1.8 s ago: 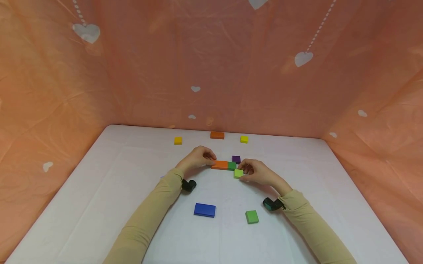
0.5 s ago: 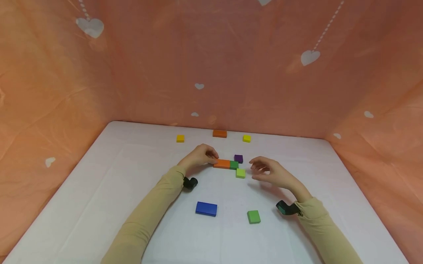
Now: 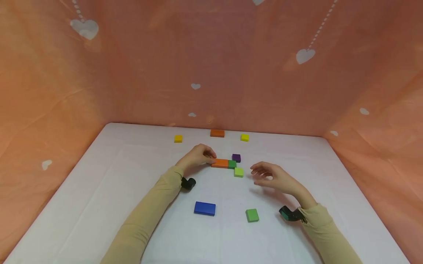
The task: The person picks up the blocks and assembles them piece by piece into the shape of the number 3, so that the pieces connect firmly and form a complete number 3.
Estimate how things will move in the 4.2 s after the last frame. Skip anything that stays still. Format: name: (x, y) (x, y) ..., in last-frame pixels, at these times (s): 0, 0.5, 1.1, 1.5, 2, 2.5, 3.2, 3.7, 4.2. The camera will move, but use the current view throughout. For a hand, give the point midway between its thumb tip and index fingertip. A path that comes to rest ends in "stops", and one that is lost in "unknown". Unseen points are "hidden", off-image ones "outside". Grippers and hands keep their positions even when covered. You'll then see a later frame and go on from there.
right hand: (250, 176) (254, 181) (255, 187) (253, 195) (250, 202) (250, 210) stops

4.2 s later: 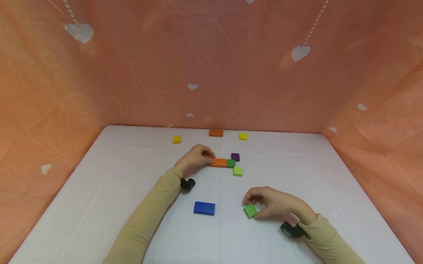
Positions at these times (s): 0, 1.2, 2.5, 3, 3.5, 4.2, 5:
green square block: (251, 210) (243, 190) (237, 181) stops
right hand: (247, 212) (239, 192) (233, 182) stops

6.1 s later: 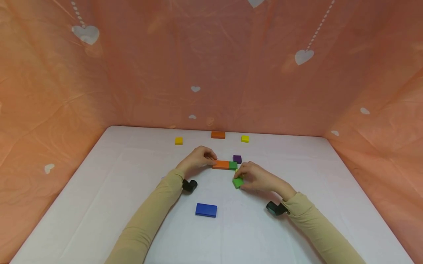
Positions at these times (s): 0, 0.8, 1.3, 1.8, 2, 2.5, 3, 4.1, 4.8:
dark blue rectangular block: (206, 210) (206, 210) (206, 210) (206, 210) (206, 210) (206, 210) (207, 210) (213, 204) (221, 191)
right hand: (235, 184) (231, 180) (220, 189) (211, 201) (208, 204) (204, 210) (201, 211) (209, 205) (217, 192)

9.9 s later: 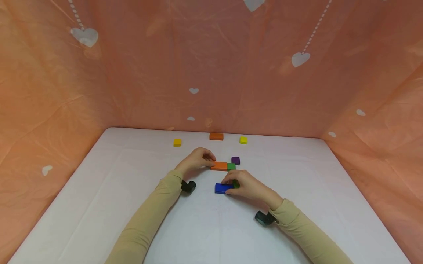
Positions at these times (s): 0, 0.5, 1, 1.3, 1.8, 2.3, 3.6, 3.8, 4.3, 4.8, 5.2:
left hand: (213, 163) (213, 162) (206, 156) (193, 154) (175, 159) (163, 173) (164, 182) (164, 183) (165, 183) (165, 183) (169, 183)

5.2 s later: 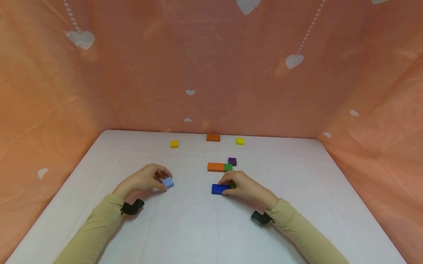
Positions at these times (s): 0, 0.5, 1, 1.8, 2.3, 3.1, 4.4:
light blue square block: (168, 183) (177, 182) (192, 184) (200, 186) (204, 187) stops
left hand: (166, 184) (174, 184) (190, 186) (199, 188) (203, 189) stops

